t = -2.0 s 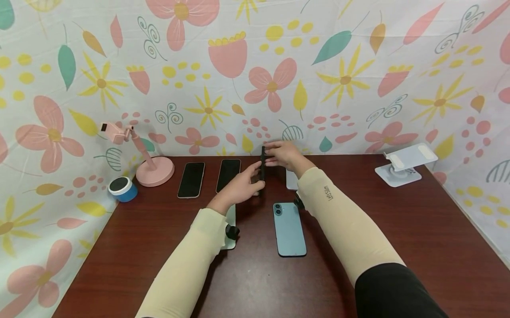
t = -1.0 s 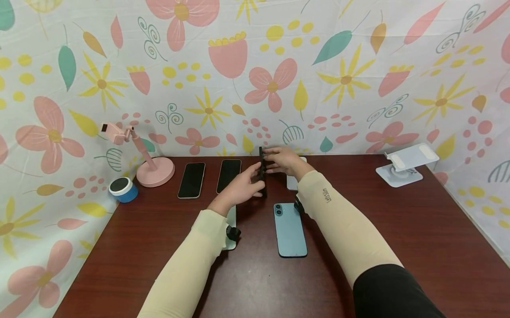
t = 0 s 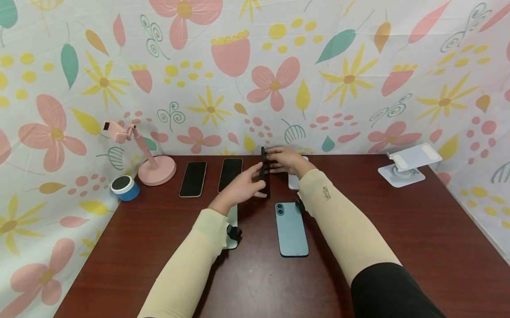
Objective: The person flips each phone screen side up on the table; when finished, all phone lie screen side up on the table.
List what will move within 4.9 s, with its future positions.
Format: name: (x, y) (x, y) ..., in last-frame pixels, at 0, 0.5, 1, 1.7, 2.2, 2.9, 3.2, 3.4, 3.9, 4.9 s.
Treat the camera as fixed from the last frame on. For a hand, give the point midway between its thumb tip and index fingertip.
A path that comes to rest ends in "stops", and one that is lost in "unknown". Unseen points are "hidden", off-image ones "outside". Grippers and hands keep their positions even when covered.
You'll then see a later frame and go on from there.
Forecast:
left hand: (271, 172) (268, 172) (265, 175) (263, 176) (264, 179) (265, 183) (264, 184) (264, 184) (264, 183) (280, 175)
right hand: (275, 154) (275, 155) (276, 158) (276, 160) (276, 161) (275, 162) (274, 162) (274, 162) (274, 162) (291, 150)

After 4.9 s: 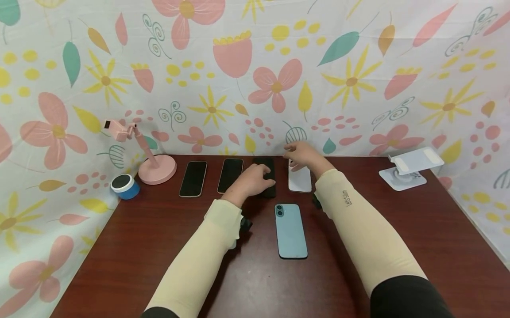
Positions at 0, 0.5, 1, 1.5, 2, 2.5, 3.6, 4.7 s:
left hand: (280, 176) (299, 180) (306, 181) (308, 188) (311, 194) (312, 193) (312, 191) (315, 182)
right hand: (292, 151) (304, 150) (312, 156) (311, 158) (310, 160) (311, 162) (313, 161) (317, 156)

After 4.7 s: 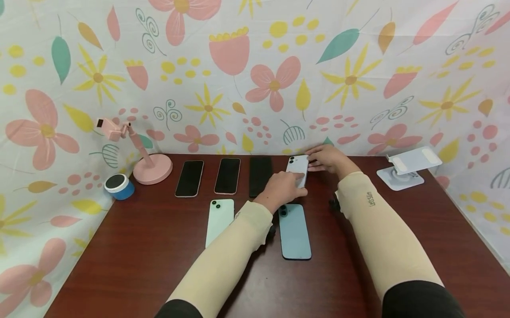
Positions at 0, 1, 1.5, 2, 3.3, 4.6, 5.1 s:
left hand: (313, 182) (314, 179) (309, 176) (304, 173) (296, 172) (294, 177) (296, 180)
right hand: (315, 155) (314, 151) (311, 149) (307, 148) (303, 153) (304, 159) (304, 159)

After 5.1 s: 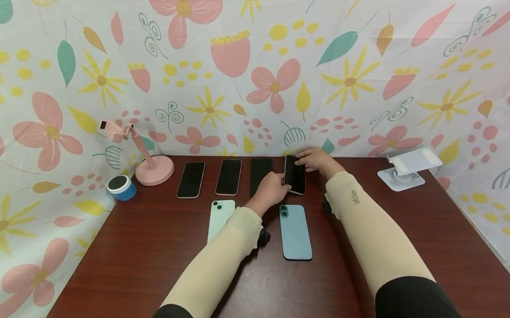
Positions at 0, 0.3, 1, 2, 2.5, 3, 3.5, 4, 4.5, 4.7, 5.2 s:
left hand: (297, 181) (296, 181) (297, 183) (296, 183) (294, 180) (292, 193) (292, 215) (303, 240) (305, 250) (305, 252) (303, 248)
right hand: (304, 160) (303, 161) (303, 160) (303, 159) (299, 153) (298, 167) (300, 187) (299, 198) (300, 201) (299, 203) (299, 205)

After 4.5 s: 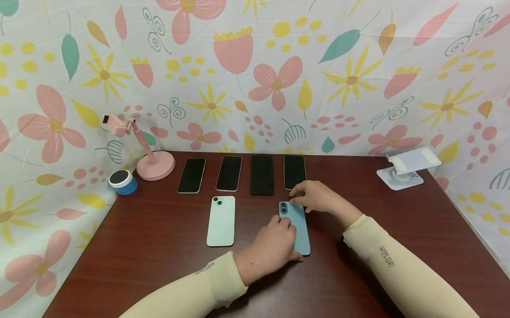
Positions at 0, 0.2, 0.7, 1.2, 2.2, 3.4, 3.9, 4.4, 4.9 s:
left hand: (304, 246) (304, 248) (302, 244) (302, 237) (307, 239) (312, 241) (314, 241) (314, 239) (312, 237)

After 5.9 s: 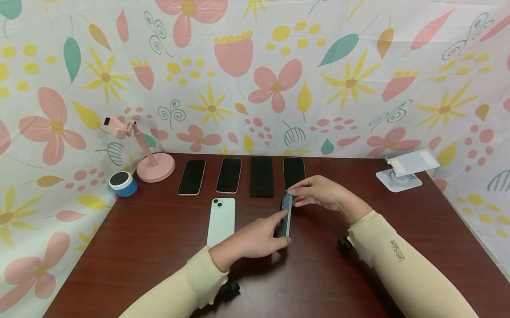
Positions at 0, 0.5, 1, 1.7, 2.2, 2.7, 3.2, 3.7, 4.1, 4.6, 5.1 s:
left hand: (297, 223) (293, 223) (293, 224) (288, 224) (287, 223) (284, 224) (281, 229) (281, 232) (281, 232) (281, 230) (267, 218)
right hand: (298, 191) (295, 192) (294, 193) (291, 193) (294, 193) (293, 196) (295, 200) (294, 202) (293, 202) (294, 203) (296, 200)

